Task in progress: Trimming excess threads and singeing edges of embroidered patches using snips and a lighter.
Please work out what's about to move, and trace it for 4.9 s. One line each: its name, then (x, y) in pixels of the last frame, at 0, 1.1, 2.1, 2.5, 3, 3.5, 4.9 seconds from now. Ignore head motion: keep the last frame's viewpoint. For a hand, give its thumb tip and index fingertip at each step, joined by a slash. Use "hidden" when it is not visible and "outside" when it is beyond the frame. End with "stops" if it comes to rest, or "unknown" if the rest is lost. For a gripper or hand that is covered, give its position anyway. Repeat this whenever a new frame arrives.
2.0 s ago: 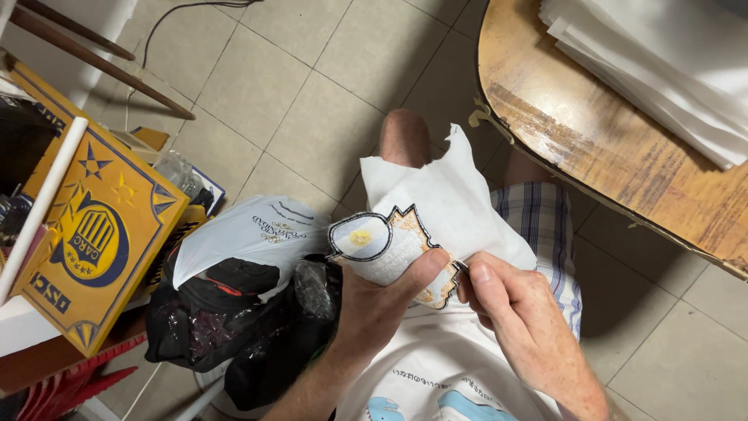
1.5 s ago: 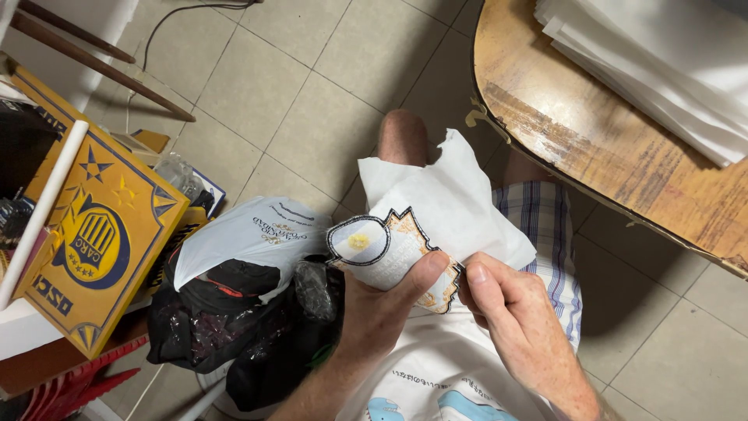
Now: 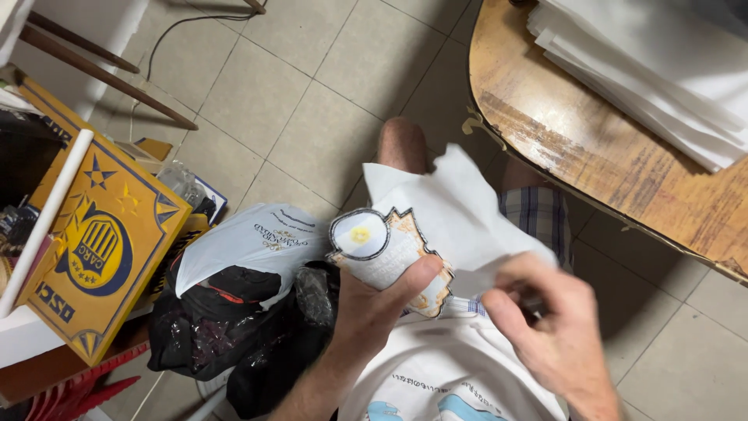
black and gold embroidered patch with flag: (392, 257) (419, 263) (410, 265) stops
white backing sheet with torn hole: (456, 216) (493, 254) (474, 234) (477, 235) (479, 235) (479, 235) (483, 266)
metal thread snips: (528, 302) (540, 287) (484, 306) (479, 305) (479, 299) hidden (529, 273)
left hand: (440, 258)/(428, 235) (458, 304)/(448, 269) (452, 299)/(437, 288) (456, 299)/(440, 290) (454, 298)/(437, 280) (458, 295)/(440, 281) (441, 310)/(445, 271)
right hand: (480, 288)/(506, 296) (486, 310)/(499, 242) (501, 293)/(471, 330) (496, 293)/(470, 328) (493, 293)/(474, 330) (487, 291)/(477, 323) (462, 299)/(474, 231)

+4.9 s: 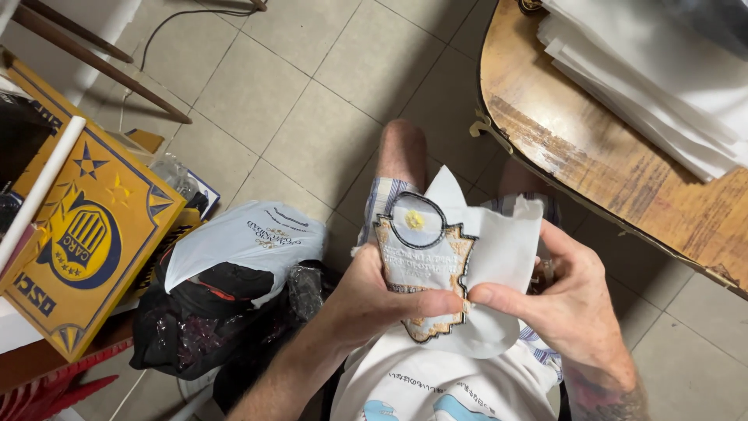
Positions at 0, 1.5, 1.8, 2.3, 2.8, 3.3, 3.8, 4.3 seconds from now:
black and gold embroidered patch with flag: (424, 264) (430, 270) (431, 269) (434, 277) (433, 306) (427, 282) (418, 304) (421, 299)
white backing sheet with torn hole: (497, 263) (499, 263) (500, 268) (498, 274) (499, 291) (510, 262) (503, 298) (503, 289)
metal thread snips: (540, 271) (549, 260) (541, 257) (560, 244) (538, 245) (551, 243) (522, 253) (541, 247)
left hand: (457, 304)/(458, 267) (460, 299)/(457, 266) (461, 293)/(459, 264) (466, 297)/(456, 278) (465, 300)/(457, 283) (463, 294)/(446, 282) (458, 314)/(428, 297) (455, 310)/(445, 292)
right hand: (475, 294)/(486, 229) (479, 287)/(512, 248) (484, 293)/(494, 256) (477, 280)/(534, 262) (481, 308)/(522, 266) (480, 288)/(509, 249) (473, 314)/(513, 274) (474, 310)/(526, 278)

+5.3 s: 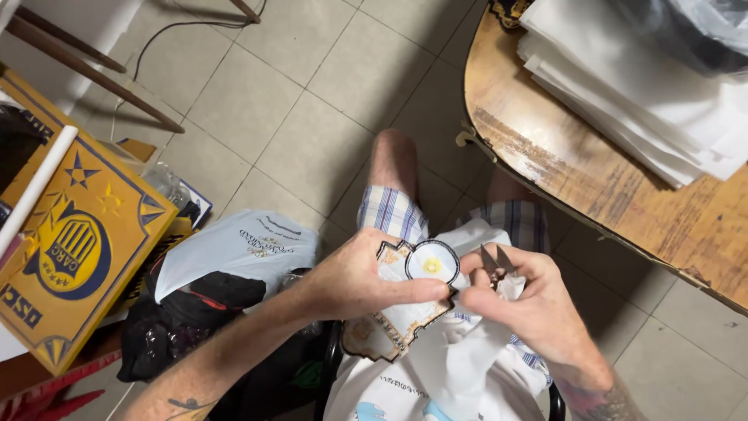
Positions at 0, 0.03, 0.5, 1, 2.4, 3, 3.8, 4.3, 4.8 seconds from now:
black and gold embroidered patch with flag: (403, 299) (403, 301) (418, 289) (439, 295) (276, 314) (167, 316) (90, 281) (155, 289) (162, 294)
white backing sheet with torn hole: (477, 322) (476, 325) (486, 275) hidden hidden (2, 314) (58, 228) (48, 240) (16, 239)
white backing offcut: hidden hidden hidden hidden (305, 217) (173, 240) (30, 285) (49, 279) (49, 279)
metal thread snips: (497, 265) (499, 265) (517, 271) outside hidden (138, 284) (122, 214) (79, 210) (87, 191)
left hand: (442, 293)/(403, 289) (443, 292)/(404, 290) (452, 261)/(439, 273) (490, 268)/(514, 242) (267, 222)/(303, 202) (105, 282)/(157, 260) (69, 244)/(35, 251) (134, 253)/(128, 247) (141, 261)/(148, 258)
right hand: (465, 281)/(461, 278) (459, 282)/(463, 282) (466, 276)/(478, 279) outside unknown

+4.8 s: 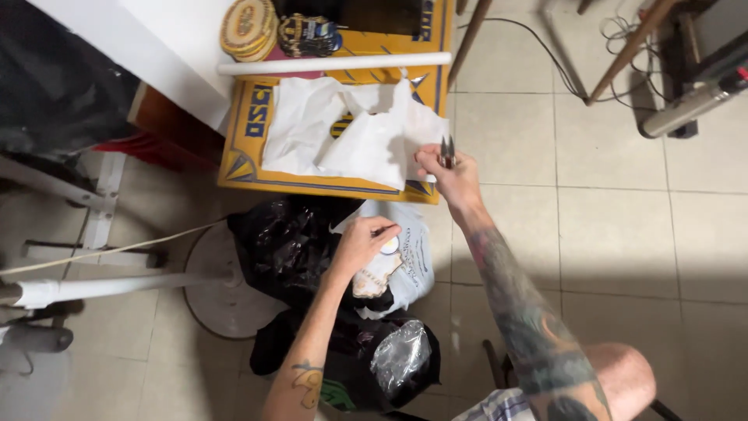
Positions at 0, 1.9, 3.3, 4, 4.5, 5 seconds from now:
black and gold embroidered patch with flag: (378, 267) (581, 253) outside outside outside outside
metal thread snips: (448, 153) hidden outside outside stops
translucent plastic bag of dark scraps: hidden outside hidden hidden (540, 295) (540, 295)
left hand: (399, 230)/(398, 227) outside/(688, 235) outside outside outside outside
right hand: (416, 159)/(421, 155) outside outside outside unknown

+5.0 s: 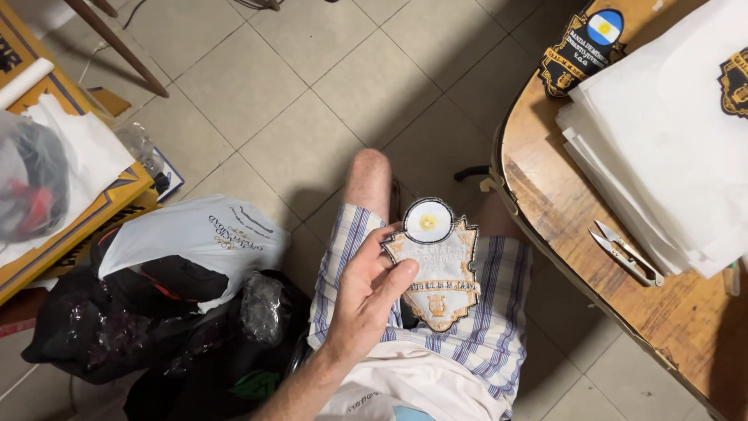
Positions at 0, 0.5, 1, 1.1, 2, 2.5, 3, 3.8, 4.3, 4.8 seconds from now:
black and gold embroidered patch with flag: (434, 264) (452, 269) (447, 290) (436, 305) (399, 250) (411, 254) (396, 256) (382, 255) (377, 236) (399, 242)
small white lighter: hidden hidden (539, 281) (524, 279) (516, 254) (506, 264) (519, 255) (508, 247) (536, 237) (498, 260)
left hand: (411, 264)/(410, 227) (462, 311)/(471, 306) (411, 304)/(405, 224) (428, 287)/(424, 242) (404, 273)/(399, 278) (410, 271)/(407, 285) (398, 266)/(404, 276) (384, 259)/(386, 263) (382, 251)/(381, 253) (396, 263)/(394, 253)

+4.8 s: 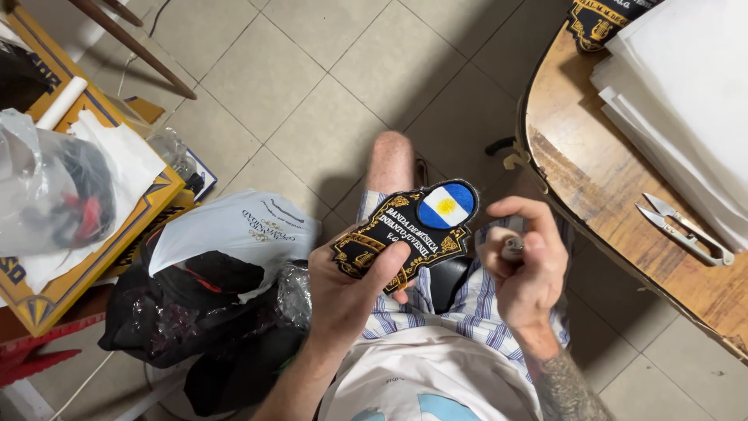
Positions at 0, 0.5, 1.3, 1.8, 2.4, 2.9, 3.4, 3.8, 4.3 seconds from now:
black and gold embroidered patch with flag: (406, 234) (419, 241) (428, 240) (434, 243) (442, 242) (427, 237) (416, 235) (417, 230) (410, 223)
small white lighter: (512, 248) (514, 248) (507, 257) (483, 263) (466, 269) (501, 240) (501, 245) (498, 251) (515, 231)
left hand: (402, 256)/(401, 245) (412, 251)/(409, 245) (412, 250)/(407, 242) (420, 248)/(418, 236) (424, 252)/(419, 241) (413, 255)/(393, 238) (401, 252)/(389, 227) (392, 237)/(375, 210) (387, 228)/(373, 205)
right hand: (537, 236)/(497, 211) (534, 235)/(503, 222) (517, 253)/(512, 225) (474, 271)/(512, 263) (459, 273)/(495, 283) (491, 253)/(527, 266) (488, 257)/(527, 272) (487, 262)/(527, 275) (504, 246)/(548, 261)

